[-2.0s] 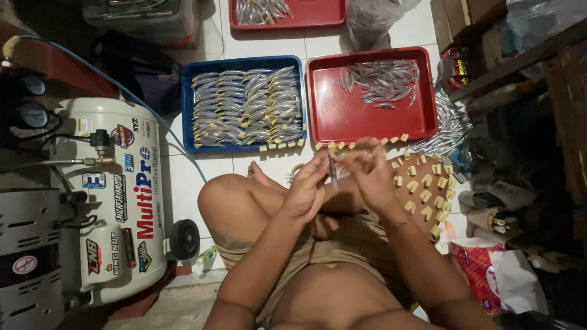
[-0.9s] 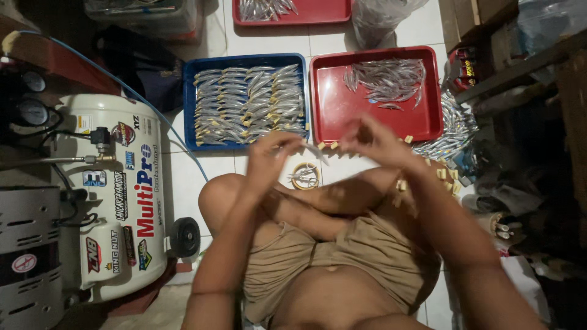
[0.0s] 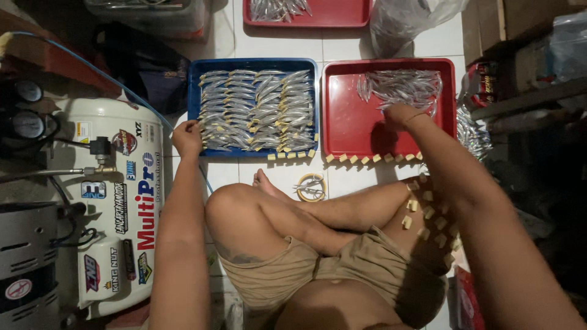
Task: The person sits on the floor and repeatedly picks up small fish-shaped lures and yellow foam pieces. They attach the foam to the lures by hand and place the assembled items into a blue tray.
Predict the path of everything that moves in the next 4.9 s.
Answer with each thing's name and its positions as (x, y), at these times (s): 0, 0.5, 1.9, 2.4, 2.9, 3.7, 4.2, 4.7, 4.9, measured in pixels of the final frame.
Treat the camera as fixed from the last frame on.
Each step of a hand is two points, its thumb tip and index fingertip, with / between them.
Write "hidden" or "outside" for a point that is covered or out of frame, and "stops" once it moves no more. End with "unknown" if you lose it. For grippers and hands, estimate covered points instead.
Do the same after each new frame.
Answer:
silver fish lure: (385, 109) (378, 192) (393, 296) (376, 248) (387, 244) (384, 253) (390, 253) (353, 217) (359, 204)
left hand: (196, 123)/(195, 120) (303, 162)/(306, 143) (365, 215)/(368, 204) (359, 199)/(360, 192) (363, 203)/(357, 190) (362, 203)/(358, 191) (368, 206)/(365, 196) (334, 184)/(332, 178) (337, 184)/(336, 177)
right hand: (385, 127)/(391, 123) (372, 168)/(373, 148) (375, 205)/(394, 193) (381, 178)/(398, 171) (369, 202)/(383, 181) (364, 208)/(376, 185) (367, 204)/(389, 176) (431, 148)/(439, 157) (421, 153)/(429, 155)

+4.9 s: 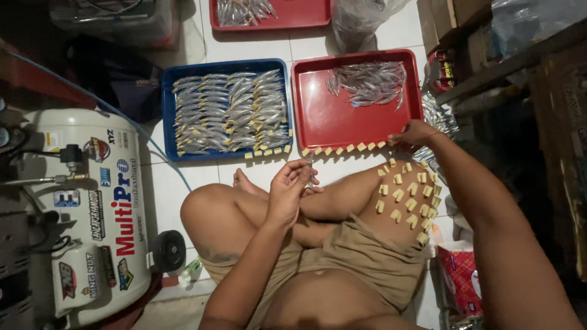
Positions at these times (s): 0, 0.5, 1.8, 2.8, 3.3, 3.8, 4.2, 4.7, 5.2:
silver fish lure: (310, 171) (306, 173) (324, 196) (322, 202) (321, 205) (312, 185) (315, 183) (314, 181) (312, 188)
yellow foam piece: (392, 141) (393, 142) (340, 194) (295, 227) (307, 216) (309, 186) stops
left hand: (307, 168)/(307, 163) (304, 167)/(304, 163) (319, 186)/(329, 183) (320, 191)/(326, 188) (321, 191)/(325, 190) (310, 180)/(314, 172) (312, 180)/(315, 171) (314, 181)/(314, 171) (324, 185)/(319, 177)
right hand: (390, 137)/(399, 139) (397, 143)/(402, 132) (352, 173)/(356, 151) (318, 183)/(316, 175) (323, 188)/(331, 151) (326, 184)/(345, 147) (326, 180)/(319, 185) (330, 172)/(330, 172) (323, 170)/(326, 168)

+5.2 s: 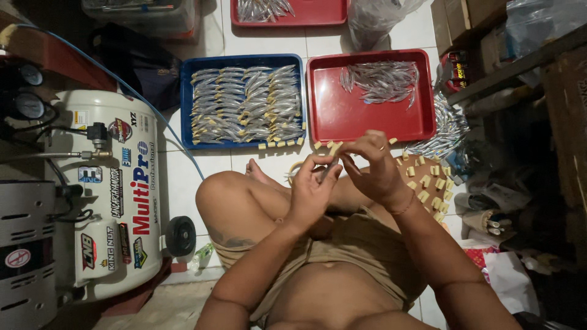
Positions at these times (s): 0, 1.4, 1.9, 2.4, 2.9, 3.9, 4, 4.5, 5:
yellow foam piece: (336, 148) (335, 151) (339, 147) (341, 147) (340, 147) (345, 145) (346, 145) (347, 151) (349, 157)
left hand: (338, 168)/(333, 161) (335, 164)/(328, 157) (336, 164)/(330, 157) (336, 163)/(331, 153) (333, 166)/(332, 158) (335, 162)/(338, 157) (333, 162)/(339, 159) (333, 163)/(341, 166) (332, 165)/(347, 168)
right hand: (339, 151)/(344, 146) (337, 157)/(369, 120) (343, 154)/(361, 131) (342, 152)/(367, 138) (352, 150)/(365, 134) (340, 153)/(360, 126) (342, 152)/(361, 125) (344, 156)/(360, 128) (344, 149)/(348, 115)

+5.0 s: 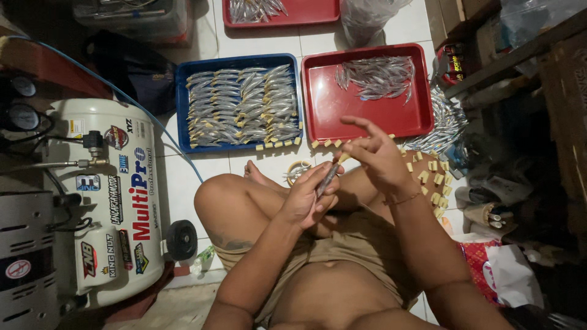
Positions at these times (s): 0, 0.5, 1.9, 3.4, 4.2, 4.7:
silver fish lure: (327, 179) (331, 180) (271, 109) hidden hidden hidden
silver fish lure: (409, 94) (409, 94) hidden (337, 150) (342, 175) (344, 182)
left hand: (327, 165)/(342, 167) (331, 167)/(346, 168) (257, 104)/(262, 107) (337, 149)/(341, 139) (342, 170)/(348, 163) (344, 182)/(349, 174)
right hand: (338, 149)/(341, 114) (349, 149)/(357, 142) (363, 91)/(364, 79) (347, 143)/(348, 133) (343, 179)/(372, 152) (349, 193)/(389, 162)

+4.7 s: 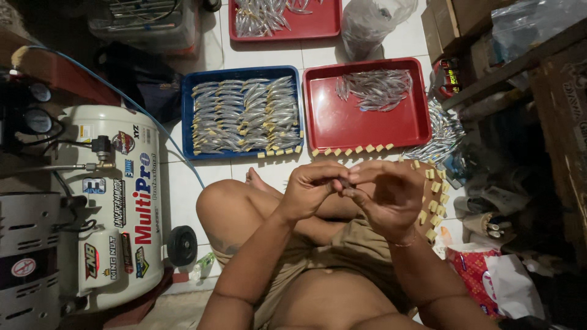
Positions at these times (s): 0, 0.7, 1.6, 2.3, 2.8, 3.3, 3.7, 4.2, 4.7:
silver fish lure: (344, 183) (347, 179) (321, 165) (342, 163) (338, 173) (340, 181) (341, 182) stops
yellow foam piece: hidden hidden hidden hidden (365, 157) (355, 151) (347, 153) (343, 159) (342, 161)
left hand: (344, 183)/(349, 176) (344, 177)/(351, 171) (319, 164)/(320, 160) (344, 167)/(342, 155) (336, 165)/(339, 159) (336, 172)/(345, 171) (338, 173)/(347, 173) stops
right hand: (348, 193)/(386, 162) (353, 173)/(385, 159) (433, 158)/(434, 148) (352, 167)/(374, 134) (362, 160)/(362, 150) (361, 155)/(359, 143) (350, 156)/(351, 146) (342, 161)/(342, 153) (342, 163)/(342, 153)

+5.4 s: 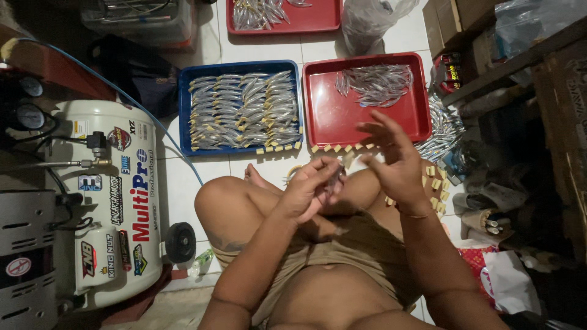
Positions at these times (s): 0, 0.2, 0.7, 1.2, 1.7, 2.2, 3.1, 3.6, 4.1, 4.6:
silver fish lure: (334, 179) (330, 165) (332, 165) (332, 165) (332, 165) (330, 165) (334, 166) (323, 167) stops
yellow foam piece: (348, 159) (340, 149) (340, 148) (341, 148) (341, 148) (340, 148) (348, 155) (337, 150) stops
left hand: (333, 166)/(339, 165) (332, 162)/(334, 156) (332, 162)/(336, 154) (335, 162)/(336, 156) (336, 161)/(337, 156) (342, 166)/(337, 159) (345, 171)/(342, 164) (339, 165)/(332, 154) stops
right hand: (357, 157)/(376, 109) (352, 159)/(363, 143) (346, 156)/(345, 159) (345, 153)/(343, 154) (346, 154)/(346, 152) (348, 150)/(355, 144) (348, 152)/(367, 132) (356, 141)/(379, 116) (340, 156)/(363, 123) (339, 157)/(362, 125)

